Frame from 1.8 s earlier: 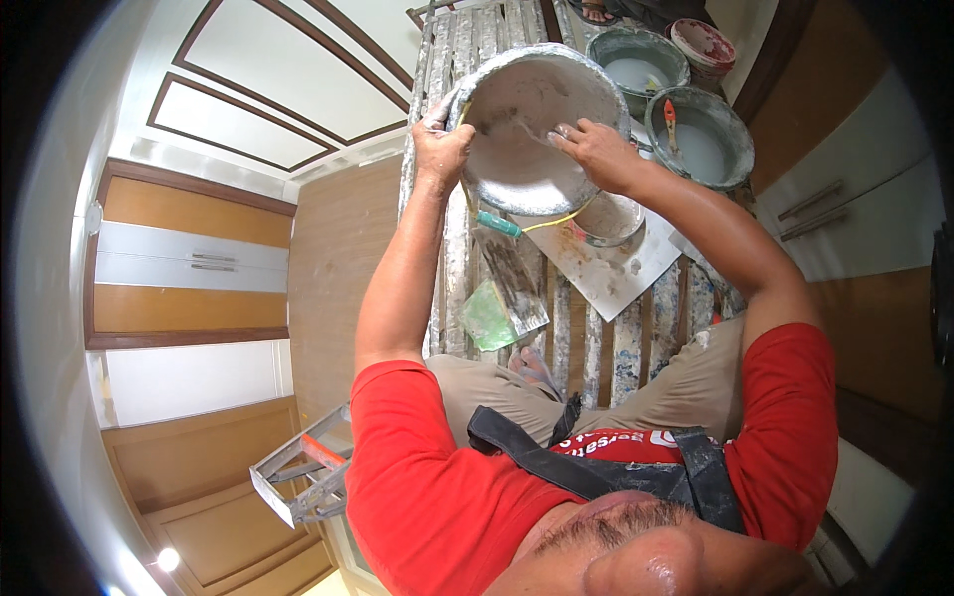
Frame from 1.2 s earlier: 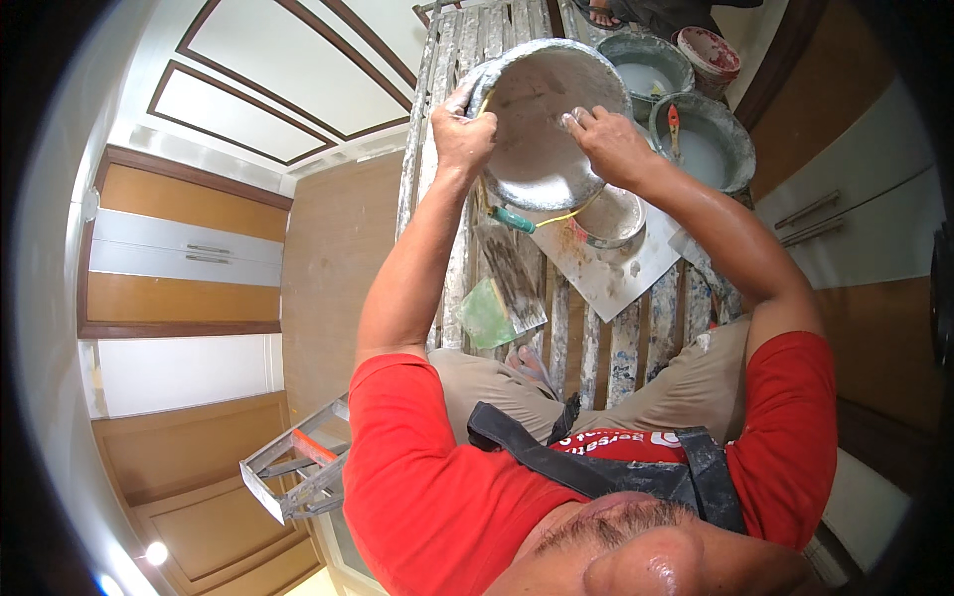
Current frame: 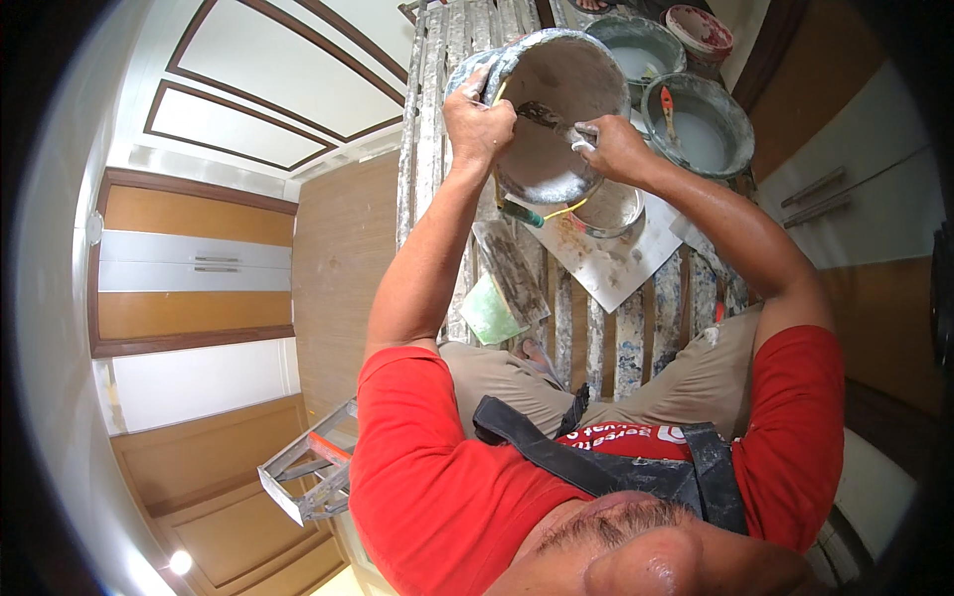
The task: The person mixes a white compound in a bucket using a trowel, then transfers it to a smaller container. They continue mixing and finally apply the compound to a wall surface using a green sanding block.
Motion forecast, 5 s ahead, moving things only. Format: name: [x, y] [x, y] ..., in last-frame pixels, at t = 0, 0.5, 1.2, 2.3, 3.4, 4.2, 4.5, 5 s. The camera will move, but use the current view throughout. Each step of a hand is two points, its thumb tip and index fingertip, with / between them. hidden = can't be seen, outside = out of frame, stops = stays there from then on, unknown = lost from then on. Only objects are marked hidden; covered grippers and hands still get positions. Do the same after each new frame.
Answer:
large powder bucket with teal handle: [549, 116] [560, 108] [516, 90] [484, 111] [534, 114] [442, 125] [437, 130] [430, 137]
pointed trowel with wooden handle: [560, 124] [559, 140] [543, 115] [633, 142] [527, 142] [648, 187] [652, 178] [490, 86]
left hand: [501, 97]/[495, 65] [510, 93]/[498, 58] [458, 105]/[446, 78] [424, 122]/[416, 100] [484, 109]/[481, 78] [407, 152]/[402, 147] [405, 158]/[402, 155] [405, 158]/[414, 160]
right hand: [581, 146]/[579, 134] [578, 144]/[577, 144] [604, 128]/[595, 136] [691, 167]/[678, 144] [548, 148]/[553, 147] [691, 217]/[683, 191] [694, 204]/[683, 180] [525, 85]/[521, 91]

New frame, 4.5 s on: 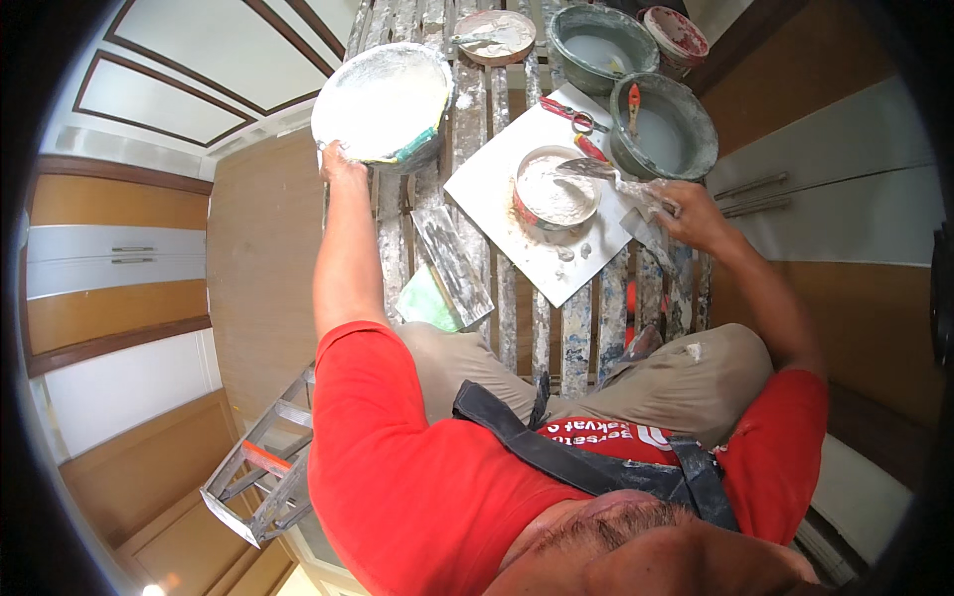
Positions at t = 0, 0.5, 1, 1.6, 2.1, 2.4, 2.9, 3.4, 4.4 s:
pointed trowel with wooden handle: [616, 177] [456, 64] [413, 98] stops
narrow putty knife: [648, 238] [648, 238] [648, 238] [649, 240] [653, 215] [582, 176] [572, 186] [584, 197] [628, 159]
left hand: [344, 135]/[339, 131] [345, 135]/[352, 138] [344, 136]/[357, 138] [343, 159]/[345, 175] [362, 278]/[341, 279] [372, 297]/[352, 300] [383, 314]/[362, 315] [387, 316]/[362, 315] [392, 280]/[364, 271]
right hand: [659, 208]/[651, 184] [504, 68]/[497, 73] [536, 139]/[538, 140] [662, 265]/[662, 235] [665, 226]/[659, 204] [606, 186]/[609, 181] [595, 186]/[591, 182] [610, 184]/[609, 185] [655, 175]/[652, 158]

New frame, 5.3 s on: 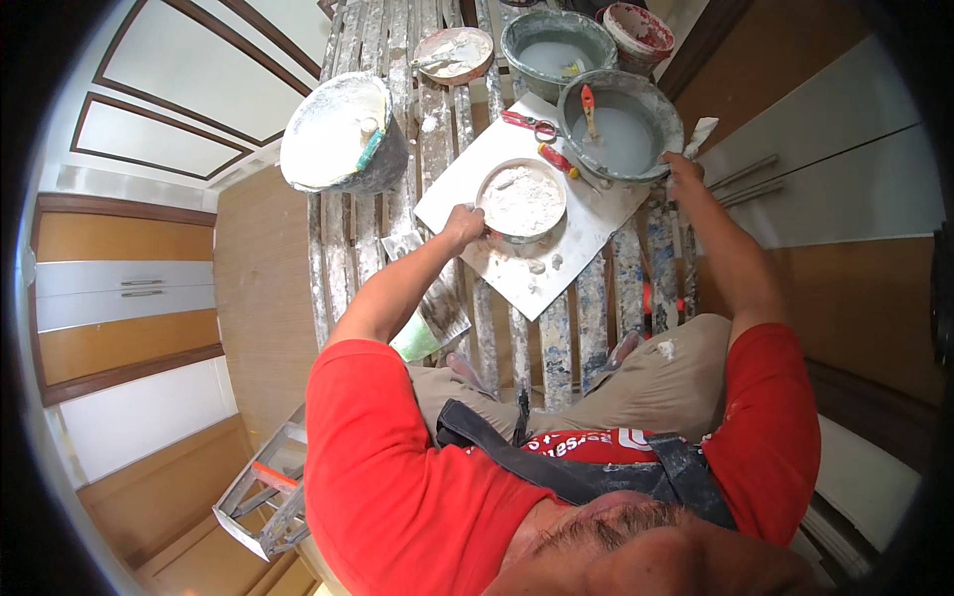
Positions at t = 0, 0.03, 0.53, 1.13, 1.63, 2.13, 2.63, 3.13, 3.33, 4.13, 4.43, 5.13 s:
narrow putty knife: [696, 142] [696, 136] [710, 109] [656, 86] [684, 96] [723, 141] [710, 148] [720, 119] [628, 119] [586, 180] [593, 191] [600, 208]
small red mixing tub: [522, 201] [521, 196] [527, 186] [519, 192] [521, 190] [526, 188] [518, 195] [534, 207] [531, 204] [564, 202] [568, 210] [570, 210]
green water bucket with orange brush: [620, 128] [618, 123] [614, 127] [578, 135] [591, 132] [642, 116] stops
left hand: [483, 206]/[485, 215] [480, 205]/[482, 214] [500, 196]/[500, 206] [490, 207]/[484, 208] [488, 208]/[479, 206] [501, 192]/[495, 212] [486, 218]/[492, 219] [496, 219]/[501, 219] [496, 213]/[498, 218] [530, 222]/[532, 206] stops
right hand: [664, 147]/[668, 153] [663, 145]/[667, 151] [676, 137]/[689, 133] [636, 127]/[646, 112] [651, 135]/[665, 123] [680, 150]/[689, 152] [683, 151]/[694, 173] [703, 134]/[714, 138] [630, 148]/[639, 131] [611, 186]/[608, 179] [614, 195]/[614, 195] [618, 207]/[619, 203]

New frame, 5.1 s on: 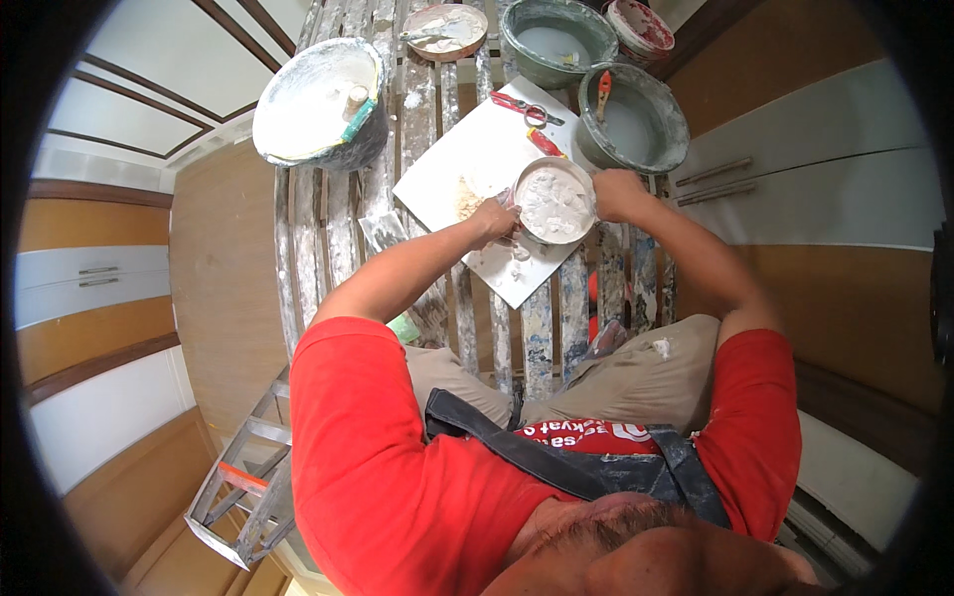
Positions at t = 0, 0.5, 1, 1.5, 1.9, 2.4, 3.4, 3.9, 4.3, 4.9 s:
narrow putty knife: [587, 201] [579, 217] [555, 191] [547, 208] [560, 201] [559, 209] [541, 183] [549, 190] [556, 228] [556, 206]
left hand: [518, 211]/[509, 194] [524, 212]/[518, 197] [523, 216]/[520, 204] [523, 218]/[522, 205] [524, 219]/[521, 204] [523, 217]/[519, 203] [525, 218]/[522, 219] [520, 218]/[515, 200] [526, 218]/[521, 200] [523, 217]/[513, 196]
right hand: [606, 201]/[606, 197] [599, 212]/[612, 211] [576, 195]/[575, 195] [566, 220]/[566, 221] [577, 218]/[575, 219] [578, 214]/[576, 212] [570, 194]/[569, 193] [570, 200]/[571, 201] [572, 235]/[571, 234] [573, 215]/[571, 211]

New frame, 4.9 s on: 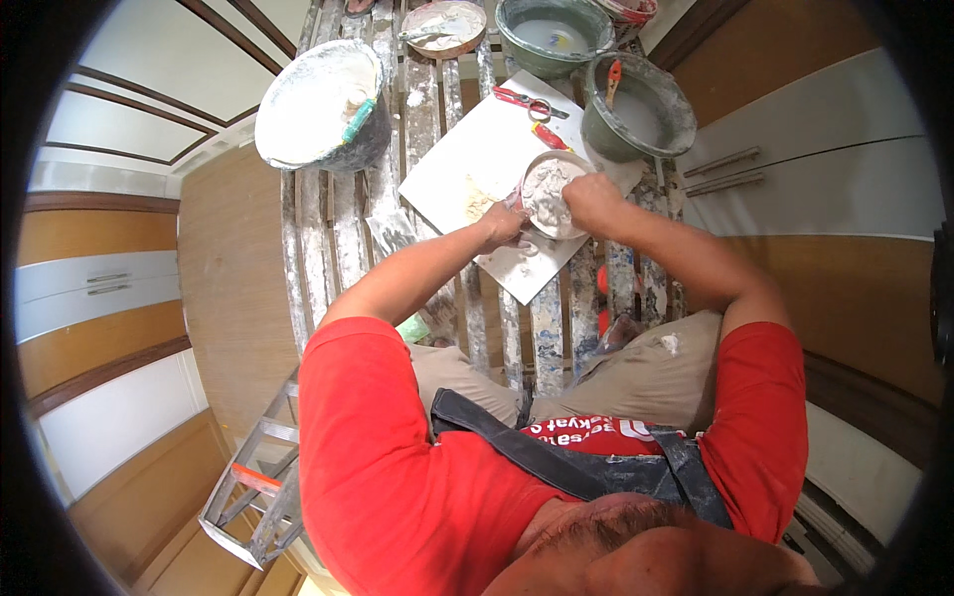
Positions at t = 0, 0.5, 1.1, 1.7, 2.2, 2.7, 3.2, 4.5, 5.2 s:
narrow putty knife: [563, 201] [547, 209] [561, 181] [562, 198] [561, 191] [546, 194] hidden [557, 190] [567, 210]
right hand: [580, 210]/[579, 206] [572, 216]/[570, 215] [585, 177]/[585, 176] [589, 206]/[588, 205] [588, 185]/[589, 183] [567, 196]/[567, 194] [567, 206]/[569, 197] [590, 192]/[587, 192] [589, 214]/[586, 210]

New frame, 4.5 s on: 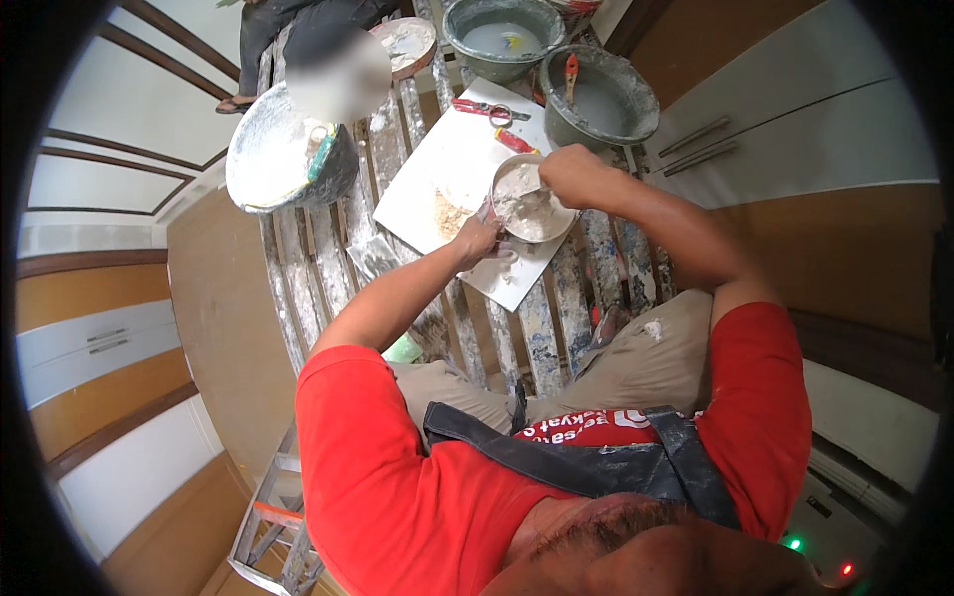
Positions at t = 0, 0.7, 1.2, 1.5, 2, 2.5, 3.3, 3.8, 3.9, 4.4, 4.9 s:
narrow putty knife: [528, 194] [541, 211] [556, 204] [537, 187] [534, 176] [532, 166] [554, 187] [585, 201] [587, 205] [563, 235] [538, 214]
left hand: [501, 220]/[487, 201] [505, 222]/[492, 203] [507, 221]/[494, 199] [506, 222]/[498, 202] [505, 221]/[497, 204] [505, 221]/[495, 201] [508, 220]/[493, 199] [512, 218]/[509, 211] stops
right hand: [560, 191]/[558, 191] [563, 213]/[560, 209] [572, 197]/[573, 191] [563, 182]/[563, 176] [517, 204]/[517, 201] [554, 166]/[553, 165] [578, 184]/[575, 182] [595, 202]/[601, 189] [592, 208]/[599, 195] [561, 230]/[567, 226] [547, 201]/[548, 211]

